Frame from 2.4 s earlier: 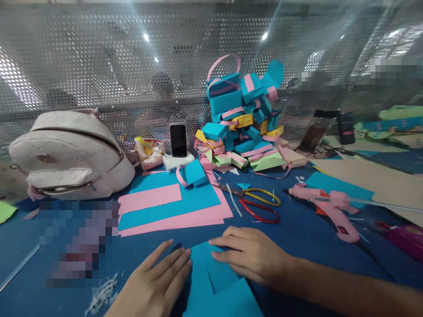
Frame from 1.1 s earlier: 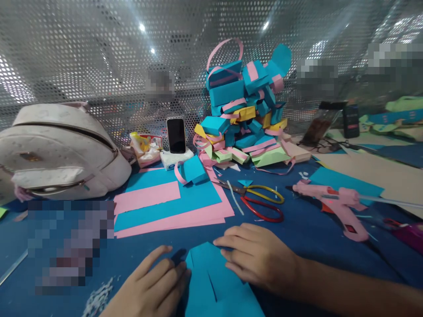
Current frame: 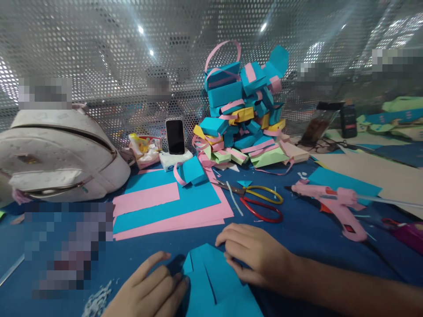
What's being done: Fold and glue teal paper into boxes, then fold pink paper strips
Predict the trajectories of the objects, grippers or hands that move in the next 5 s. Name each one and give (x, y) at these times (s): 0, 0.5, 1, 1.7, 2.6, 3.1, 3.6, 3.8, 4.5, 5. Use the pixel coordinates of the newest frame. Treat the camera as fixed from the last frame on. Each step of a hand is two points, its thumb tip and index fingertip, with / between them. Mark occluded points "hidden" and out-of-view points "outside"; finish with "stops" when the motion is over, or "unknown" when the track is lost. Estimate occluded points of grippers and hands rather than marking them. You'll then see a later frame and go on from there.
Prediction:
folded teal paper box: (215, 291) (216, 297) (214, 312) (217, 309) (228, 306) (226, 313) (230, 313) (230, 312) (229, 309) (227, 306)
left hand: (174, 302)/(192, 283) (185, 265)/(182, 267) (188, 253)/(179, 263) (195, 250)/(187, 254) (214, 284)/(209, 286) (211, 280)/(205, 277) (215, 285)/(211, 281) (215, 285)/(210, 281) (215, 287)/(210, 281) (212, 284)/(208, 280)
right hand: (228, 252)/(225, 259) (225, 257)/(220, 257) (219, 268)/(214, 265) (201, 252)/(212, 254) (205, 260)/(194, 263) (203, 267)/(200, 273) (201, 260)/(188, 257) (202, 258)/(198, 262) (201, 258)/(198, 265) (197, 269)/(200, 268)

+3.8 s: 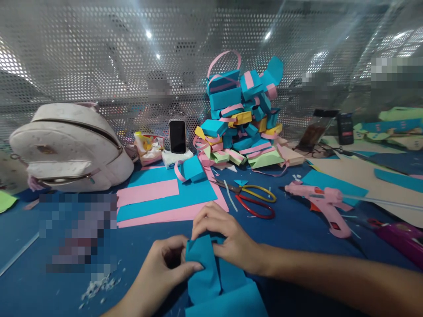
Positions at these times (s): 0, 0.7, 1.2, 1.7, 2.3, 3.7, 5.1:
left hand: (207, 262)/(202, 262) (206, 264)/(203, 262) (204, 263)/(202, 261) (205, 262)/(201, 263) (203, 259)/(200, 258) (191, 239)/(188, 246) (192, 239)/(186, 250)
right hand: (197, 242)/(193, 243) (195, 241)/(192, 246) (191, 250)/(194, 248) (189, 247)/(188, 243) (195, 252)/(191, 249) (192, 254)/(188, 240) (194, 235)/(196, 235)

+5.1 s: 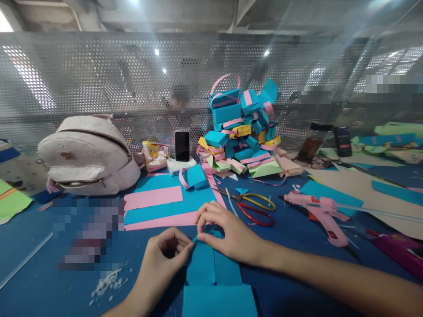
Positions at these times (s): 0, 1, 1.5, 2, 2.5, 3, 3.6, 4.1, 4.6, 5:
folded teal paper box: (215, 282) (212, 284) (212, 283) (214, 285) (214, 275) (210, 264) (202, 282) (200, 276) (209, 284) (210, 274)
left hand: (196, 241)/(191, 251) (194, 242)/(191, 250) (195, 242)/(190, 241) (199, 242)/(196, 249) (198, 241)/(191, 255) (198, 239)/(183, 254) (188, 229)/(178, 254) (190, 231)/(191, 222) (196, 237)/(201, 245) (203, 228)/(194, 238)
right hand: (198, 237)/(201, 237) (202, 239)/(208, 236) (203, 239)/(207, 237) (196, 246)/(197, 236) (195, 243)/(196, 241) (195, 228)/(203, 233) (202, 222)/(207, 230) (214, 240)/(217, 243) (223, 237)/(235, 251) (227, 228)/(237, 244)

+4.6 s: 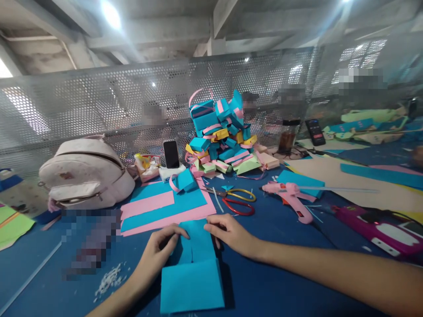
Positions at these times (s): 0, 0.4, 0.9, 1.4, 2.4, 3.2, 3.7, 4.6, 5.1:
folded teal paper box: (193, 267) (194, 259) (193, 255) (192, 257) (193, 258) (192, 251) (193, 252) (190, 262) (194, 264)
left hand: (182, 231)/(188, 238) (188, 223)/(182, 233) (196, 229)/(194, 228) (197, 232)/(192, 238) (197, 227)/(199, 228) (188, 216)/(185, 227) (189, 220)/(190, 225) (194, 228)/(194, 232) (192, 227)/(193, 229)
right hand: (202, 227)/(215, 238) (205, 219)/(217, 232) (202, 228)/(207, 232) (204, 227)/(202, 217) (204, 229)/(197, 217) (204, 231)/(196, 209) (205, 232)/(194, 213) (198, 240)/(196, 228) (200, 235)/(193, 226)

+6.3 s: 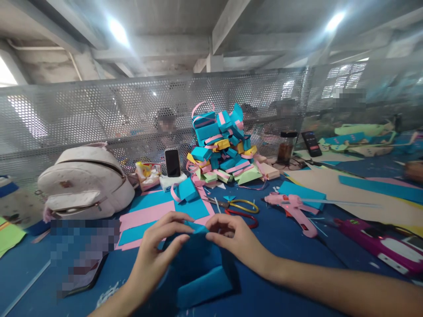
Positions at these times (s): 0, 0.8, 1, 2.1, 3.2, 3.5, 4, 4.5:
folded teal paper box: (200, 269) (204, 283) (206, 286) (203, 272) (199, 275) (201, 281) (201, 273) (204, 267)
left hand: (186, 232)/(196, 236) (184, 244)/(203, 246) (187, 247)/(202, 250) (180, 245)/(194, 246) (189, 237)/(182, 243) (194, 244)/(193, 240) (175, 209)/(184, 230) (194, 227)/(189, 247)
right hand: (203, 236)/(205, 234) (200, 256)/(200, 252) (198, 262)/(197, 257) (196, 247)/(198, 245) (197, 242)/(202, 246) (194, 243)/(201, 249) (194, 226)/(204, 228) (197, 219)/(201, 222)

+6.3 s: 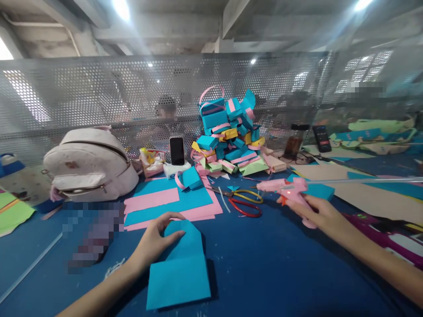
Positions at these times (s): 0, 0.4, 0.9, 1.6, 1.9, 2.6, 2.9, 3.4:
folded teal paper box: (179, 265) (180, 267) (183, 255) (184, 251) (183, 250) (183, 249) stops
pink hot glue gun: (284, 195) (230, 202) (227, 215) stops
left hand: (184, 230)/(184, 220) (184, 230)/(182, 228) (185, 233)/(183, 236) (186, 234)/(182, 238) (185, 234)/(180, 239) stops

